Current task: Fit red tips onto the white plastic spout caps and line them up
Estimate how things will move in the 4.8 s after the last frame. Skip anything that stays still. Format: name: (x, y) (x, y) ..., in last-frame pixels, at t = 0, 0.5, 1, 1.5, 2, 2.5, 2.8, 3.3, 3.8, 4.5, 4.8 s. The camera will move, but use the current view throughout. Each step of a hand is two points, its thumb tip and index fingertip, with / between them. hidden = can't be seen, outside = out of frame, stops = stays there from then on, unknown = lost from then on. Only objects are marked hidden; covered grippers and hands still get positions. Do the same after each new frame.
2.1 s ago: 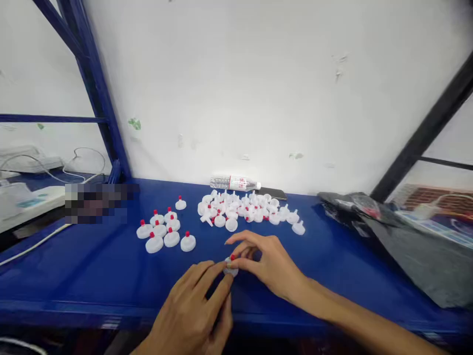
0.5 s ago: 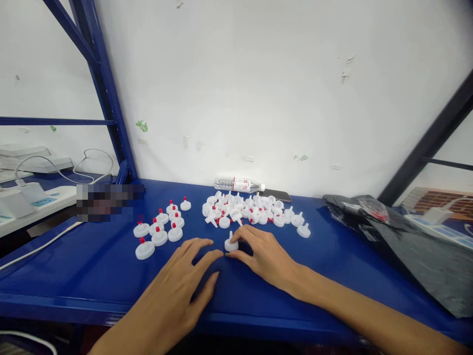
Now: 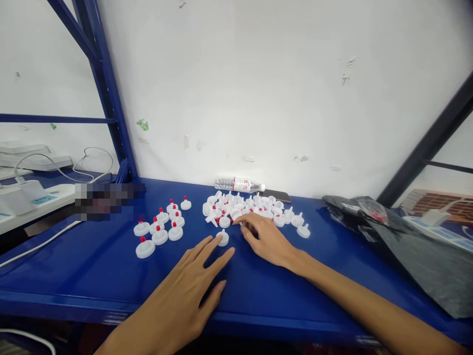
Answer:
white spout cap: (222, 239) (227, 245) (227, 251) (229, 252) (229, 255) (229, 255) (226, 257) (193, 236) stops
white spout cap: hidden hidden hidden hidden hidden hidden hidden hidden (226, 242) (216, 258) (216, 258)
small red tip: hidden hidden (234, 230) (240, 224) (226, 246) (229, 245) (226, 249) (189, 227) stops
small red tip: hidden hidden hidden hidden hidden hidden hidden (248, 233) (244, 233) (238, 233) (235, 233)
left hand: (217, 284)/(234, 252) (219, 283)/(235, 260) (220, 284)/(238, 256) (220, 282)/(238, 254) (220, 284)/(239, 258) (214, 277)/(229, 269) (243, 311)/(258, 284) (214, 267)/(212, 243) (221, 262)/(231, 231) (219, 263)/(219, 250) (219, 263)/(220, 248)
right hand: (244, 228)/(233, 224) (238, 229)/(232, 228) (238, 230)/(234, 229) (241, 224)/(241, 223) (228, 250)/(220, 248) (225, 252)/(220, 247) (233, 244)/(225, 229) (245, 223)/(246, 225) (237, 243)/(236, 239) (247, 231)/(246, 235) (239, 232)/(230, 235)

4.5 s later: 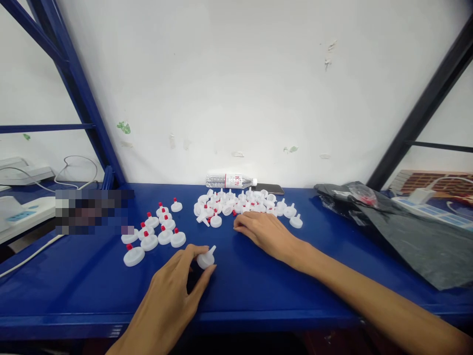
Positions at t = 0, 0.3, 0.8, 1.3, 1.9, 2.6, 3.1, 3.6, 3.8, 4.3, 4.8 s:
white spout cap: (206, 259) (206, 259) (208, 261) (212, 266) (186, 252) (172, 254) stops
white spout cap: (216, 221) (216, 221) (216, 221) (216, 221) (216, 222) (217, 246) (206, 268) (208, 263) (208, 265) (206, 258) (205, 260)
small red tip: (227, 231) (223, 231) (212, 249) (211, 257) (183, 244) (170, 244) stops
small red tip: hidden hidden hidden hidden hidden hidden (210, 219) (209, 219) (209, 221) (207, 237) (203, 252)
left hand: (208, 264)/(208, 250) (209, 264)/(209, 249) (211, 268)/(211, 256) (207, 279)/(213, 279) (205, 268)/(203, 253) (207, 276)/(214, 265) (210, 277)/(224, 261) (204, 273)/(223, 260) (210, 277)/(222, 257) (201, 276)/(220, 258) (204, 273)/(221, 253)
right hand: (237, 228)/(237, 232) (226, 230)/(218, 234) (215, 249)/(208, 252) (211, 259)/(207, 261) (226, 236)/(215, 222) (236, 239)/(222, 245) (227, 231)/(218, 228) (212, 221)/(211, 218) (214, 221)/(213, 222) (213, 234)/(208, 241) (205, 252)/(198, 254)

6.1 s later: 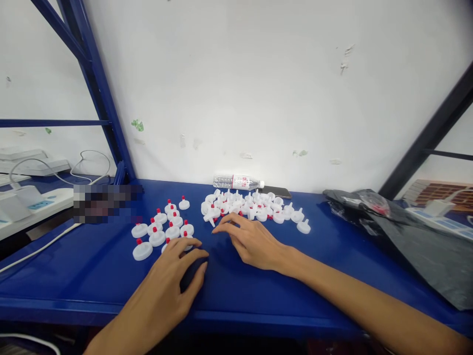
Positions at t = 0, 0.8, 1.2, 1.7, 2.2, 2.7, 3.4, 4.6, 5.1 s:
white spout cap: (167, 248) (157, 243) (152, 240) stops
white spout cap: (209, 217) (208, 225) (205, 242) (205, 248) (195, 237) (203, 248) (212, 252) (183, 244) (182, 245)
white spout cap: hidden hidden hidden hidden hidden hidden hidden (250, 208) (212, 255)
small red tip: (168, 240) (156, 234) (149, 232) stops
small red tip: hidden hidden hidden (217, 231) (215, 234) (213, 235) (215, 243) hidden (181, 236)
left hand: (204, 263)/(210, 256) (190, 246)/(196, 245) (195, 252)/(204, 229) (197, 256)/(211, 239) (191, 246)/(196, 226) (200, 257)/(208, 241) (206, 260)/(208, 227) (180, 237)/(181, 223) (209, 268)/(209, 258)
right hand: (235, 236)/(214, 232) (217, 231)/(205, 223) (219, 241)/(208, 242) (219, 237)/(215, 229) (216, 234)/(213, 234) (215, 234)/(209, 235) (214, 248)/(206, 228) (249, 208)/(250, 205) (220, 261)/(212, 255)

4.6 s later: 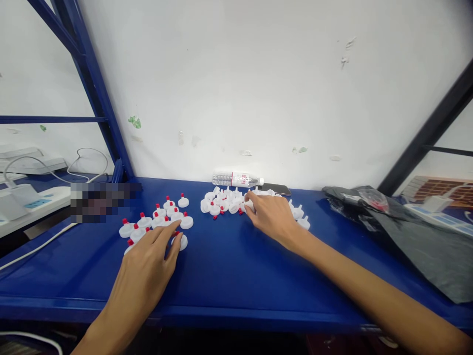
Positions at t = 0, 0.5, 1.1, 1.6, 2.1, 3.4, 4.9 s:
white spout cap: (182, 242) (164, 245) stops
white spout cap: (249, 205) (211, 252) (209, 262) (213, 260) (213, 260) (200, 240) (179, 235)
small red tip: hidden hidden hidden (239, 211) (213, 246) (200, 233) (178, 226)
left hand: (179, 235)/(180, 220) (208, 265)/(208, 255) (217, 269)/(219, 255) (217, 267)/(218, 247) (216, 264)/(210, 236) (213, 271)/(219, 250) (216, 255)/(215, 246)
right hand: (249, 206)/(249, 202) (219, 258)/(211, 252) (241, 209)/(238, 207) (240, 213)/(240, 214) (212, 251)/(208, 247) (241, 202)/(237, 201) (243, 212)/(240, 208)

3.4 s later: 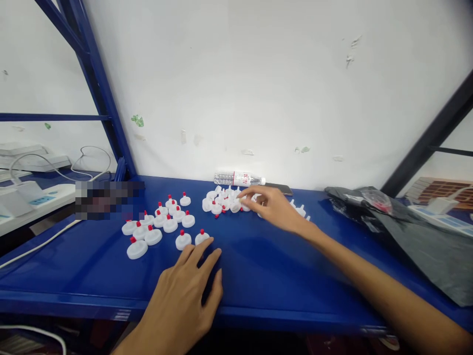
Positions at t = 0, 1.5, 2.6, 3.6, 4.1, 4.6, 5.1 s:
white spout cap: (202, 239) (181, 234) stops
white spout cap: hidden (211, 252) (213, 255) (214, 256) (213, 256) (214, 256) (212, 264)
small red tip: (202, 232) (180, 225) stops
left hand: (214, 269)/(220, 249) (217, 254)/(216, 245) (220, 256)/(220, 247) (218, 260)/(219, 249) (219, 261)/(219, 248) (218, 258)/(220, 255) (215, 253)/(218, 264)
right hand: (242, 202)/(238, 201) (244, 211)/(241, 207) (240, 212)/(240, 208) (244, 210)/(242, 209) (244, 210)/(242, 212) (247, 204)/(247, 206) (244, 202)/(244, 205)

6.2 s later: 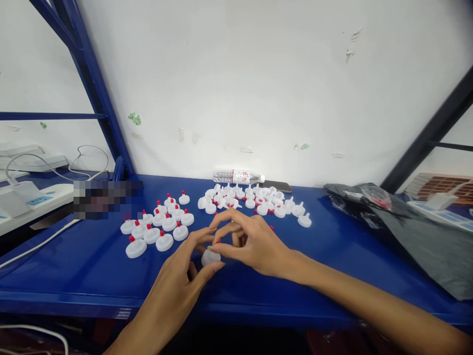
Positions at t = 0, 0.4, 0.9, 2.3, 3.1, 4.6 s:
white spout cap: (211, 258) (219, 243) (203, 233) (194, 232) stops
white spout cap: (231, 214) (231, 214) (231, 214) (216, 254) stops
small red tip: (211, 247) (220, 235) (203, 225) (194, 224) stops
small red tip: (272, 228) (272, 228) hidden (295, 250) (259, 277) (217, 242)
left hand: (218, 256)/(214, 232) (219, 276)/(233, 270) (219, 266)/(219, 241) (219, 259)/(219, 233) (220, 260)/(222, 238) (220, 262)/(222, 244)
right hand: (214, 250)/(210, 230) (216, 240)/(213, 232) (234, 209)/(231, 204) (297, 254)/(285, 237) (259, 275)/(262, 283) (217, 242)/(216, 247)

